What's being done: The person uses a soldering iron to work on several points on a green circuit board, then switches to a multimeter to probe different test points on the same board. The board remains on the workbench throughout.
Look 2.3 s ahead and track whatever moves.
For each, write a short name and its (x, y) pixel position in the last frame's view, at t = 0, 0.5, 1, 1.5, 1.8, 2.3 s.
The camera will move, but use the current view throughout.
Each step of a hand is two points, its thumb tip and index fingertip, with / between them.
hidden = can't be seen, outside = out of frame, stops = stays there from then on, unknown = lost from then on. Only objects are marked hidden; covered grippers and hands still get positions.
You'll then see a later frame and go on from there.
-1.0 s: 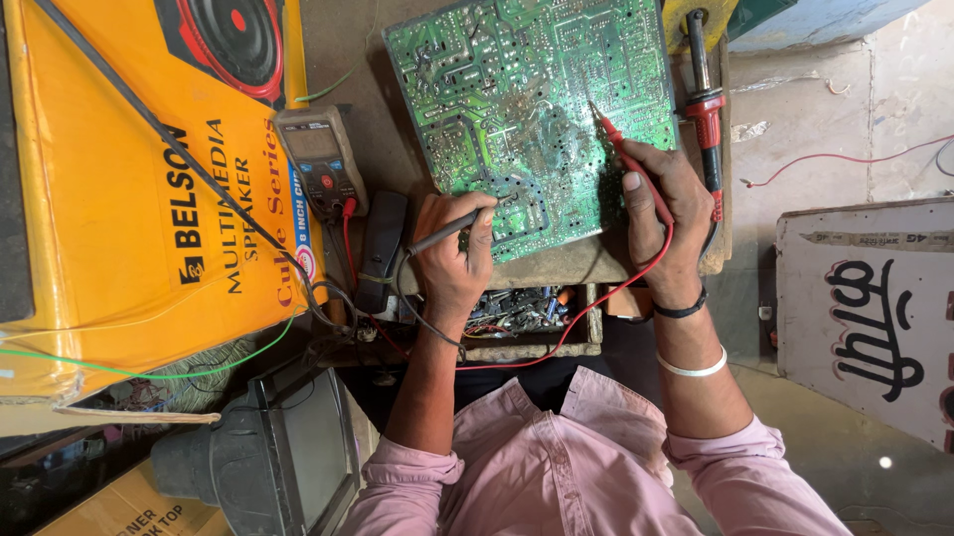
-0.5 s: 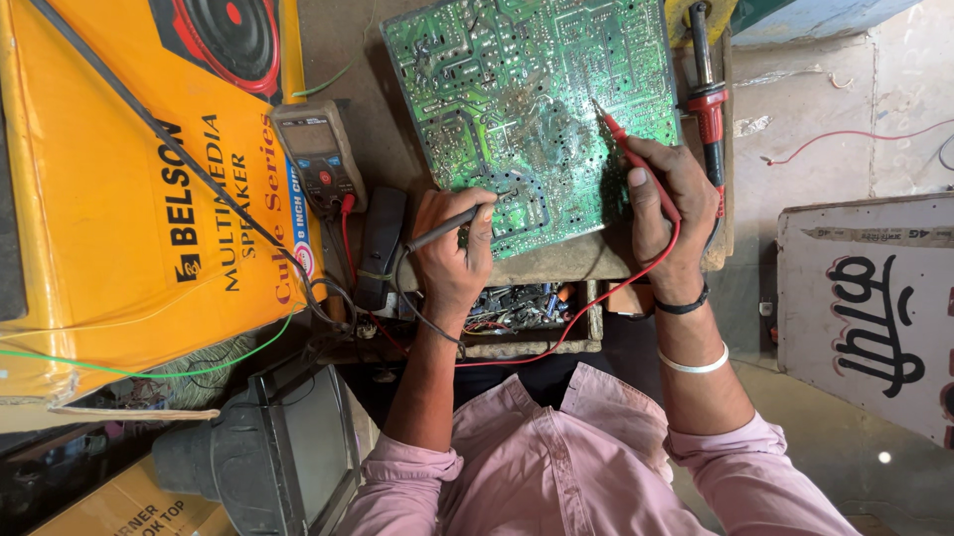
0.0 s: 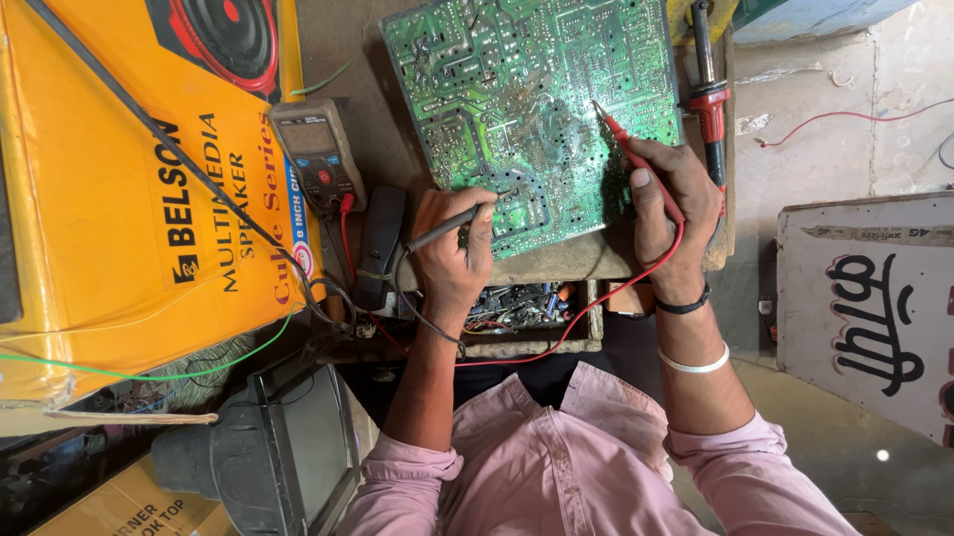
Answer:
red multimeter probe: (637, 159) (644, 164) (651, 203) (685, 208) (658, 192) (661, 212)
right hand: (639, 166)/(635, 144) (644, 169)/(643, 150) (635, 181)/(618, 153) (664, 172)/(659, 163) (637, 174)/(644, 161) (637, 191)/(630, 182)

